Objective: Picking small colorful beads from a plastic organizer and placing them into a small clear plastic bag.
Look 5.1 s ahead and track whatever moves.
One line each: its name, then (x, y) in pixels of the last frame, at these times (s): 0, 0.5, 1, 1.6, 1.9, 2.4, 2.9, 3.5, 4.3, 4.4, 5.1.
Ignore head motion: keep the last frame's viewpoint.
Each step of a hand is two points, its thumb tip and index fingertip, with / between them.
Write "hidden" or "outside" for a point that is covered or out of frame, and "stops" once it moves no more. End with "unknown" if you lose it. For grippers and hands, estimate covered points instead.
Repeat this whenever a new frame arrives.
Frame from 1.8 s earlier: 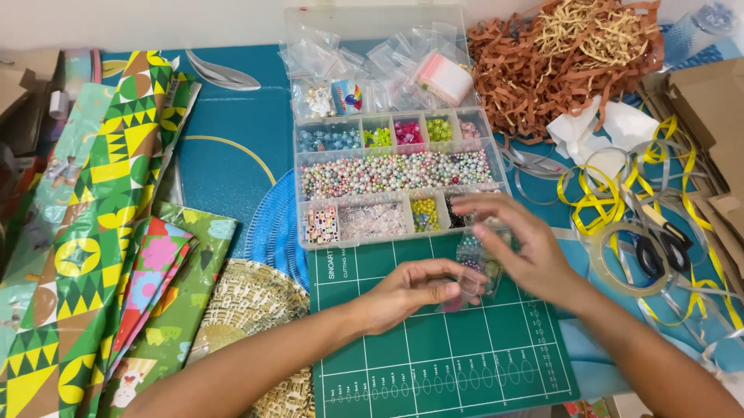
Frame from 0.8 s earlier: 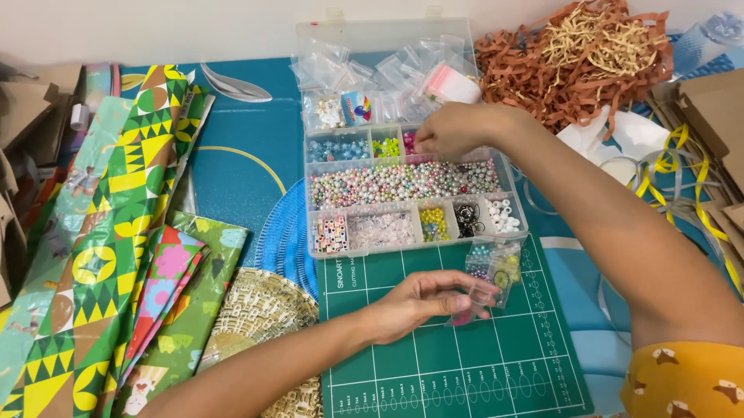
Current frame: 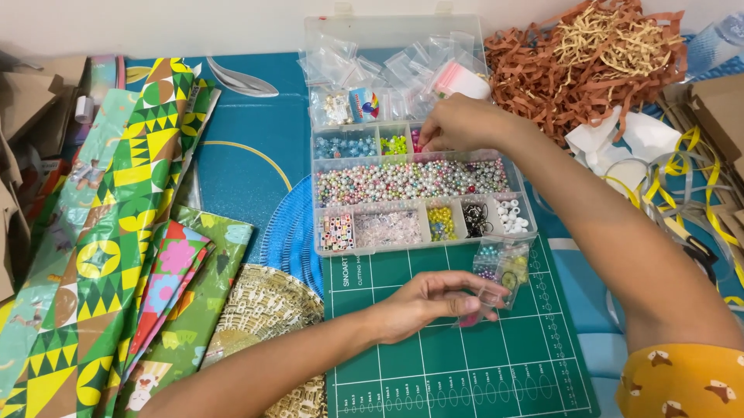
pinch of magenta beads: hidden (443, 136) (500, 268) (502, 286) (503, 280) (503, 285) (503, 290) (487, 283) (491, 291) (491, 290) (493, 280)
right hand: (427, 151)/(423, 148) (444, 138)/(440, 135) (500, 277)/(489, 266) (506, 293)/(492, 279) (505, 283)/(496, 272) (503, 284)/(494, 273) (504, 298)/(497, 283) (490, 287)/(484, 276) (492, 288)/(491, 285) (497, 298)/(488, 285) (492, 281)/(481, 280)

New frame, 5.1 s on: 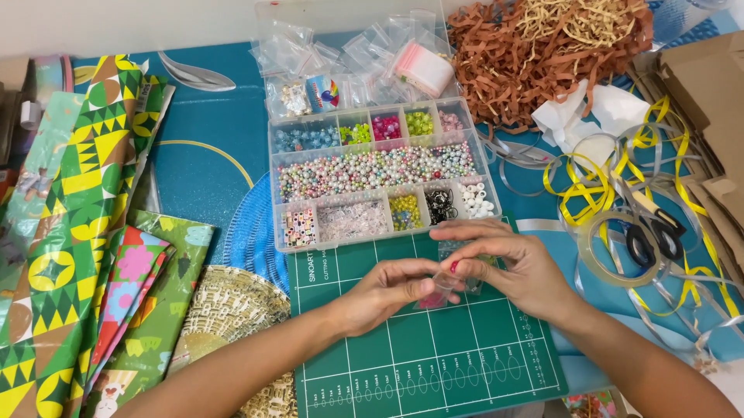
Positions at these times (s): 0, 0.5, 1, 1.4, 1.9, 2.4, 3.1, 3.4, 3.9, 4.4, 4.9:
pinch of magenta beads: hidden hidden hidden hidden hidden hidden hidden hidden hidden (444, 182) (460, 274)
right hand: (452, 267)/(442, 267) (453, 268)/(438, 266) (452, 271)/(436, 266) (456, 266)/(432, 266) (456, 265)/(427, 265) (425, 176)/(415, 177) (382, 136)/(385, 137) (386, 131)/(388, 127) (391, 127)/(388, 123) (443, 183)/(435, 182) (467, 279)/(460, 271)

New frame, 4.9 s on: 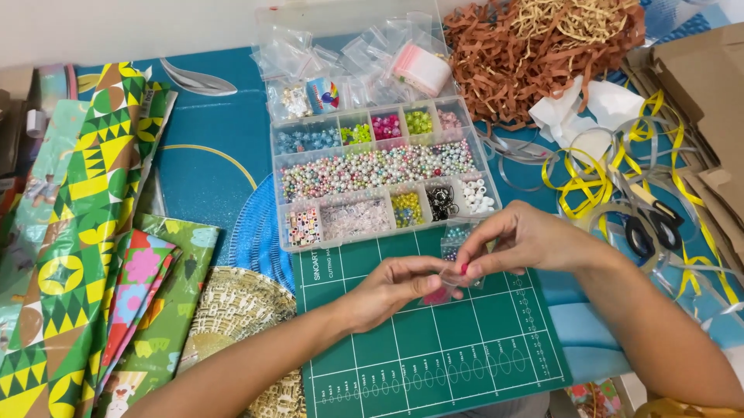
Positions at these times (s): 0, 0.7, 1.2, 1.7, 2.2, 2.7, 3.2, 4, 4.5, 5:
right hand: (471, 274)/(464, 266) (468, 264)/(456, 254) (467, 272)/(453, 263) (463, 265)/(453, 256) (464, 266)/(452, 257) (468, 259)/(452, 260) (469, 262)/(450, 260) (465, 271)/(443, 239) (461, 248)/(434, 237) (388, 134)/(390, 131)

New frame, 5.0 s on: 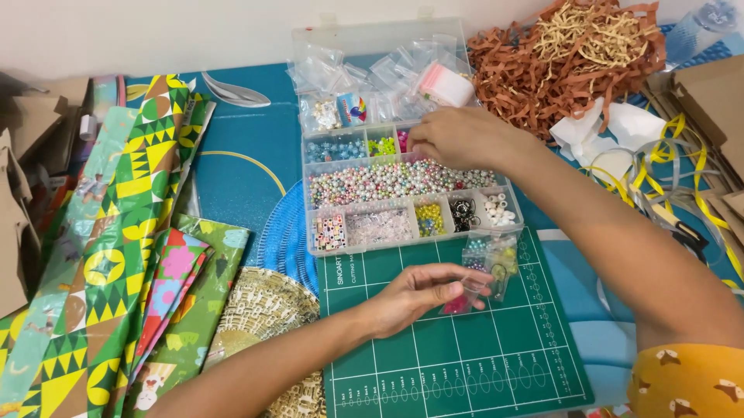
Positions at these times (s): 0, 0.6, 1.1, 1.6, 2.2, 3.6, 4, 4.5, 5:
right hand: (413, 150)/(413, 147) (412, 144)/(411, 147) (407, 142)/(412, 148) (415, 152)/(417, 155) (421, 160)/(421, 152) (499, 274)/(480, 271) (494, 278)/(474, 274) (488, 267)/(476, 257) (486, 268)/(473, 262)

